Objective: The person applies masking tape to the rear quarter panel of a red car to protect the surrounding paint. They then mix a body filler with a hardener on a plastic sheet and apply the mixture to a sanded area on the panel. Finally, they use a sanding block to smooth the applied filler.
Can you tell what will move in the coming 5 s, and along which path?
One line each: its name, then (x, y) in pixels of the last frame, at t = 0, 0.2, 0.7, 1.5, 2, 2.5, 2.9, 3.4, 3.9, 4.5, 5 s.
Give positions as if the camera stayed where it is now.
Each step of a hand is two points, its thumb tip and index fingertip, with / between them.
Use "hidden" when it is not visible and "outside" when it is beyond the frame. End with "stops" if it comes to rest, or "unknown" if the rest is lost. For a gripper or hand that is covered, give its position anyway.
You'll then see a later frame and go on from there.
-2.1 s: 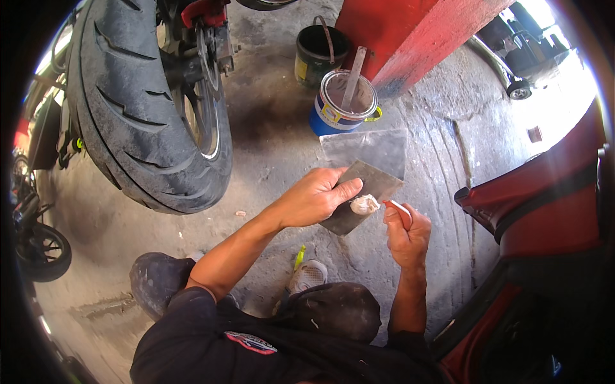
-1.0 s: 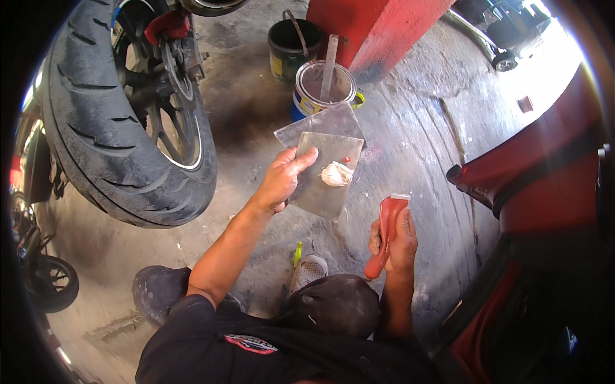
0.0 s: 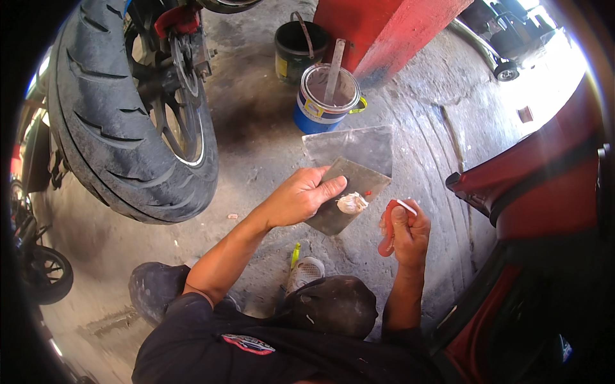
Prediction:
metal spreader plate: (348, 196) (353, 199) (354, 201) (348, 193) (306, 169) (277, 164) (267, 167) (289, 167) (340, 209) (335, 178) (326, 170)
metal spreader blade with dark grip: (350, 149) (356, 150) (356, 153) (351, 151) (309, 123) (272, 123) (258, 126) (272, 122) (334, 158) (377, 185) (337, 203)
red hardener tube: (394, 225) (393, 220) (398, 213) (383, 196) (376, 226) (366, 109) (358, 92) (359, 97) stops
left hand: (345, 180)/(352, 182) (351, 185)/(357, 187) (353, 187)/(357, 188) (346, 183)/(349, 181) (287, 148)/(298, 146) (258, 153)/(263, 150) (249, 159)/(254, 156) (276, 156)/(281, 143) (340, 194)/(344, 173) (332, 165)/(344, 163) (321, 168)/(323, 151)
right hand: (397, 206)/(386, 212) (393, 202)/(386, 208) (388, 205)/(385, 207) (379, 193)/(377, 198) (374, 238)/(368, 218) (358, 121)/(367, 114) (354, 104)/(360, 102) (370, 107)/(388, 106) (368, 158)/(344, 158) (376, 202)/(379, 180) (339, 223)/(325, 204)

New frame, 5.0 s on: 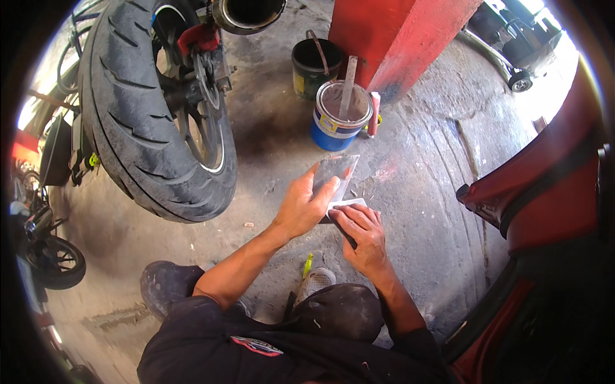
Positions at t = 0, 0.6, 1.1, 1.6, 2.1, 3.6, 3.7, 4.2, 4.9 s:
metal spreader plate: (336, 180) (335, 187) (343, 199) (338, 195) (338, 200) (343, 196) (341, 196) (337, 195) (334, 184)
metal spreader blade with dark grip: (347, 212) (390, 191) (382, 216) (369, 232) (368, 225) (408, 194) (381, 221) (375, 217) (350, 217)
left hand: (332, 178)/(335, 162) (332, 176)/(335, 160) (334, 184)/(338, 174) (337, 187)/(340, 174) (334, 185)/(333, 175) (341, 180)/(342, 163) (342, 184)/(342, 166) (330, 175)/(332, 163) (330, 177)/(330, 158)
right hand: (349, 232)/(335, 213) (402, 218)/(391, 195) (382, 242)/(366, 213) (390, 238)/(367, 220) (366, 245)/(358, 221) (402, 216)/(390, 193) (406, 221)/(388, 202) (371, 241)/(357, 219) (355, 240)/(339, 214)

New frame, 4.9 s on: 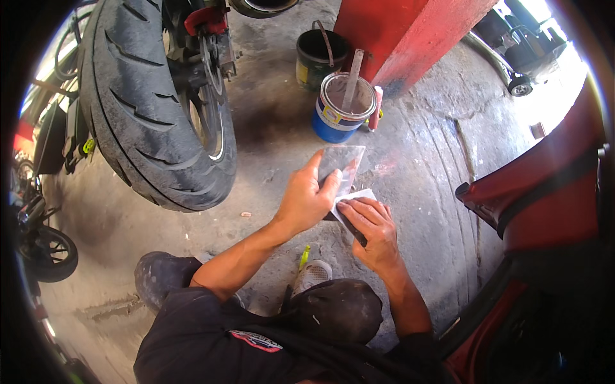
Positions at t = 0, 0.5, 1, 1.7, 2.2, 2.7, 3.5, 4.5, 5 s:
metal spreader plate: (340, 176) (346, 187) (345, 188) (351, 190) (327, 164) (335, 178) (339, 178) (337, 176) (335, 183)
metal spreader blade with dark grip: (354, 210) (378, 212) (385, 196) (374, 195) (392, 210) (375, 216) (390, 204) (387, 194) (367, 208)
left hand: (337, 169)/(337, 150) (339, 162)/(340, 148) (344, 170)/(346, 155) (351, 173)/(348, 160) (324, 149)/(316, 131) (337, 163)/(336, 147) (341, 165)/(341, 148) (335, 162)/(331, 145) (335, 163)/(332, 146)
right hand: (357, 233)/(343, 207) (378, 224)/(379, 201) (400, 220)/(374, 199) (382, 212)/(373, 181) (375, 232)/(375, 208) (399, 218)/(376, 195) (389, 220)/(382, 195) (392, 213)/(386, 191) (362, 228)/(355, 202)

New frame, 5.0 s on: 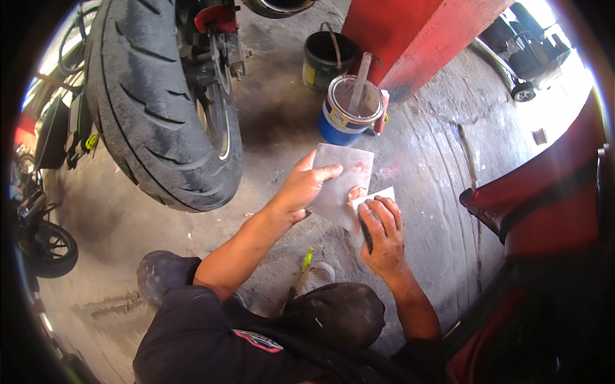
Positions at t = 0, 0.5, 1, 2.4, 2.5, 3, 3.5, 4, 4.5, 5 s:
metal spreader plate: (341, 186) (347, 179) (348, 189) (351, 178) (343, 179) (345, 190) (349, 192) (341, 188) (346, 170) (343, 189)
metal spreader blade with dark grip: (372, 211) (355, 213) (369, 208) (360, 207) (353, 213) (375, 213) (386, 195) (382, 219) (354, 210) (374, 210)
left hand: (342, 167)/(339, 150) (352, 175)/(348, 160) (348, 169)/(341, 152) (355, 175)/(353, 154) (343, 174)/(341, 153) (346, 170)/(336, 156) (349, 176)/(348, 158) (338, 166)/(336, 154) (340, 169)/(339, 147) (343, 169)/(338, 157)
right hand: (367, 231)/(361, 206) (361, 226)/(349, 201) (369, 229)/(371, 208) (363, 221)/(355, 194) (359, 231)/(346, 206) (371, 227)/(366, 204) (394, 223)/(373, 197) (379, 233)/(369, 214) (355, 225)/(343, 204) (370, 229)/(363, 205)

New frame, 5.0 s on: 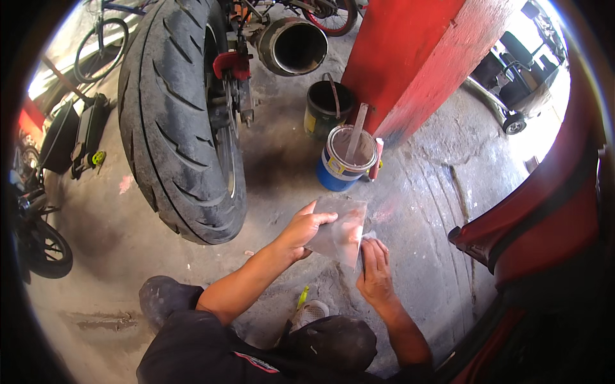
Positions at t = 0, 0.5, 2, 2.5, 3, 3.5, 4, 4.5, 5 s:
metal spreader plate: (338, 230) (340, 217) (331, 220) (334, 210) (343, 231) (347, 211) (376, 211) (391, 344) hidden
metal spreader blade with dark grip: (367, 250) (351, 246) (372, 257) (345, 250) (374, 242) (381, 249) (371, 253) outside outside
left hand: (338, 213)/(334, 201) (345, 215)/(342, 200) (330, 199)/(332, 186) (334, 208)/(330, 184) (343, 213)/(340, 196) (346, 197)/(346, 177) (380, 201)/(384, 183) (402, 330)/(412, 322) unknown
right hand: (363, 268)/(356, 246) (342, 258)/(342, 237) (365, 273)/(360, 249) (346, 274)/(334, 250) (368, 260)/(367, 239) (381, 263)/(388, 237) (365, 264)/(381, 240) outside outside

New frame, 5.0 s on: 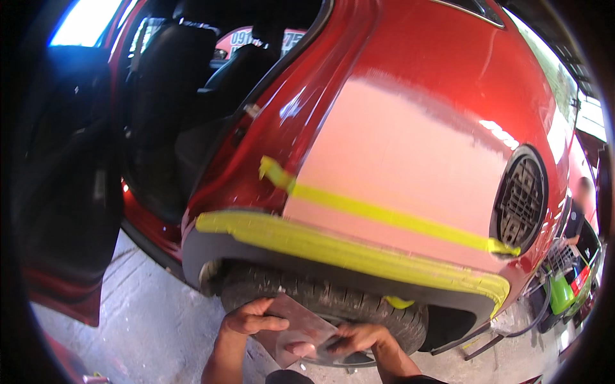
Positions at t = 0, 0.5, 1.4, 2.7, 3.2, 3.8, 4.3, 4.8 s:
metal spreader plate: (293, 329) (270, 304) (294, 309) (261, 362) (269, 360) stops
metal spreader blade with dark grip: (336, 347) (324, 327) (317, 375) (419, 342) (386, 109) (352, 177) (369, 149) (360, 237)
left hand: (279, 323)/(293, 304) (269, 288)/(293, 252) (295, 297)/(312, 289) (271, 357)/(281, 356) (274, 360)/(280, 359) (273, 357)/(278, 355) (270, 362)/(274, 357) (272, 363)/(275, 356)
right hand: (331, 356)/(312, 342) (327, 342)/(315, 325) (327, 376)/(323, 370) (411, 353)/(443, 323) (415, 147)/(394, 93) (380, 219)/(359, 152) (387, 181)/(371, 118) (343, 262)/(340, 223)

